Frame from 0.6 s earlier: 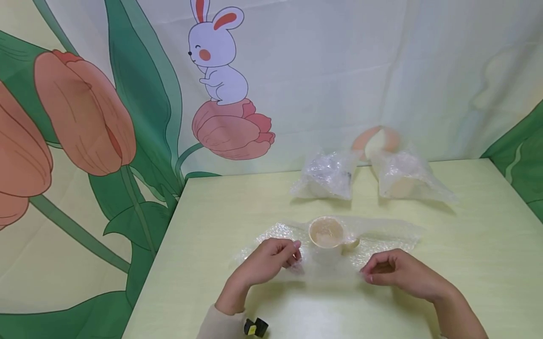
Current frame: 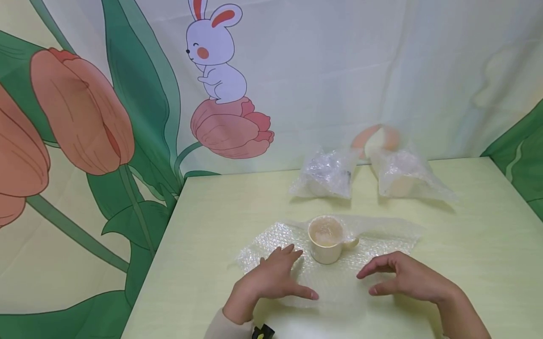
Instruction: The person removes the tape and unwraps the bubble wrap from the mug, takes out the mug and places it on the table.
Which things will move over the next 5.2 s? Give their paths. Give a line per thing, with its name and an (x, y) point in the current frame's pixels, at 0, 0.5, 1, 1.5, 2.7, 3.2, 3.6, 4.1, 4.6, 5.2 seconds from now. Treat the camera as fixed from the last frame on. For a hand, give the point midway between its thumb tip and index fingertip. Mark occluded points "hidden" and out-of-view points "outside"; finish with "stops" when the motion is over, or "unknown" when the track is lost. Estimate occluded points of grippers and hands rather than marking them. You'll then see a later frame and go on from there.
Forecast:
left hand: (299, 260) (304, 270) (305, 277) (302, 275) (289, 262) (300, 258) stops
right hand: (349, 269) (350, 249) (348, 250) (348, 256) (340, 283) (337, 291) (336, 291) (328, 280) (323, 247) (313, 248)

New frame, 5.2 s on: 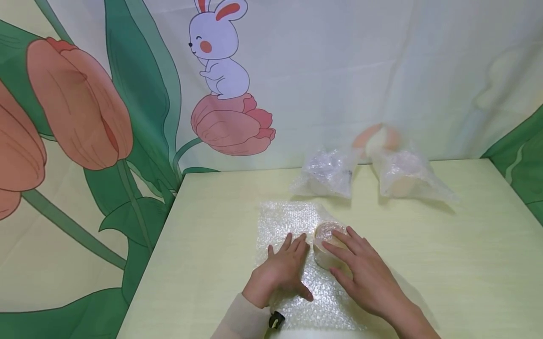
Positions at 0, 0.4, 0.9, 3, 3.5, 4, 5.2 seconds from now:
right hand: (314, 247) (314, 247) (315, 245) (360, 212) (373, 211) (372, 211) (351, 220)

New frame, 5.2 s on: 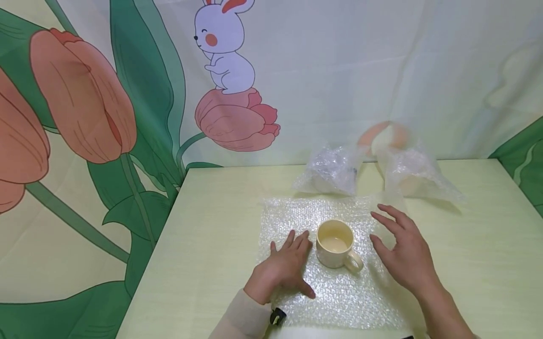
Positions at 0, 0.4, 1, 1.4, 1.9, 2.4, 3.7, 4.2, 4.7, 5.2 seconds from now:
right hand: (355, 219) (348, 232) (351, 238) (353, 238) (354, 240) stops

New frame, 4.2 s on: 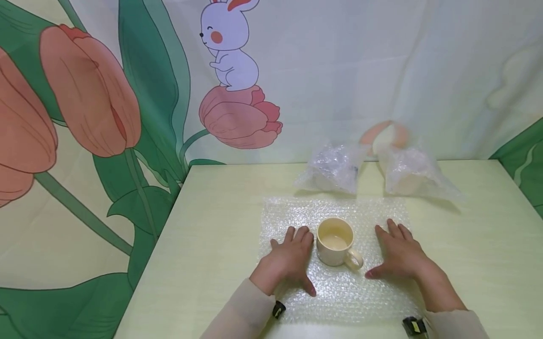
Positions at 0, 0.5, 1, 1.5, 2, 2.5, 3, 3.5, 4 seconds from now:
left hand: (302, 255) (302, 256) (302, 255) (303, 252) (312, 238) (320, 239) stops
right hand: (354, 242) (355, 242) (354, 242) (358, 235) (348, 241) (333, 246) (331, 246) stops

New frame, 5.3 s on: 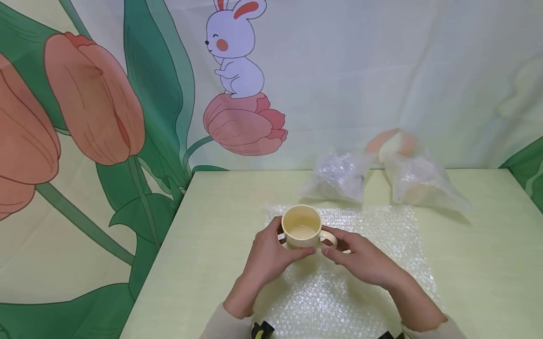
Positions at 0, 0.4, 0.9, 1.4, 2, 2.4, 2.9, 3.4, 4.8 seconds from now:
cream mug: (302, 227) (288, 216) (275, 202) (267, 195) (262, 185) (261, 182) (262, 182) (264, 183) (266, 178)
left hand: (295, 226) (283, 217) (272, 204) (265, 197) (261, 189) (259, 185) (260, 185) (261, 185) (260, 180)
right hand: (306, 232) (302, 224) (295, 213) (287, 208) (283, 199) (280, 194) stops

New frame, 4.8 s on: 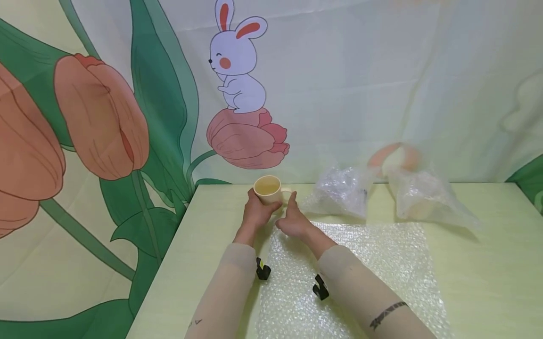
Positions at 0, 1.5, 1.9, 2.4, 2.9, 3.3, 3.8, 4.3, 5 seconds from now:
left hand: (263, 192) (268, 189) (281, 188) (294, 185) (305, 186) (305, 182) (308, 180) stops
right hand: (280, 203) (284, 208) (296, 204) (317, 195) (343, 188) (349, 187) (348, 187) stops

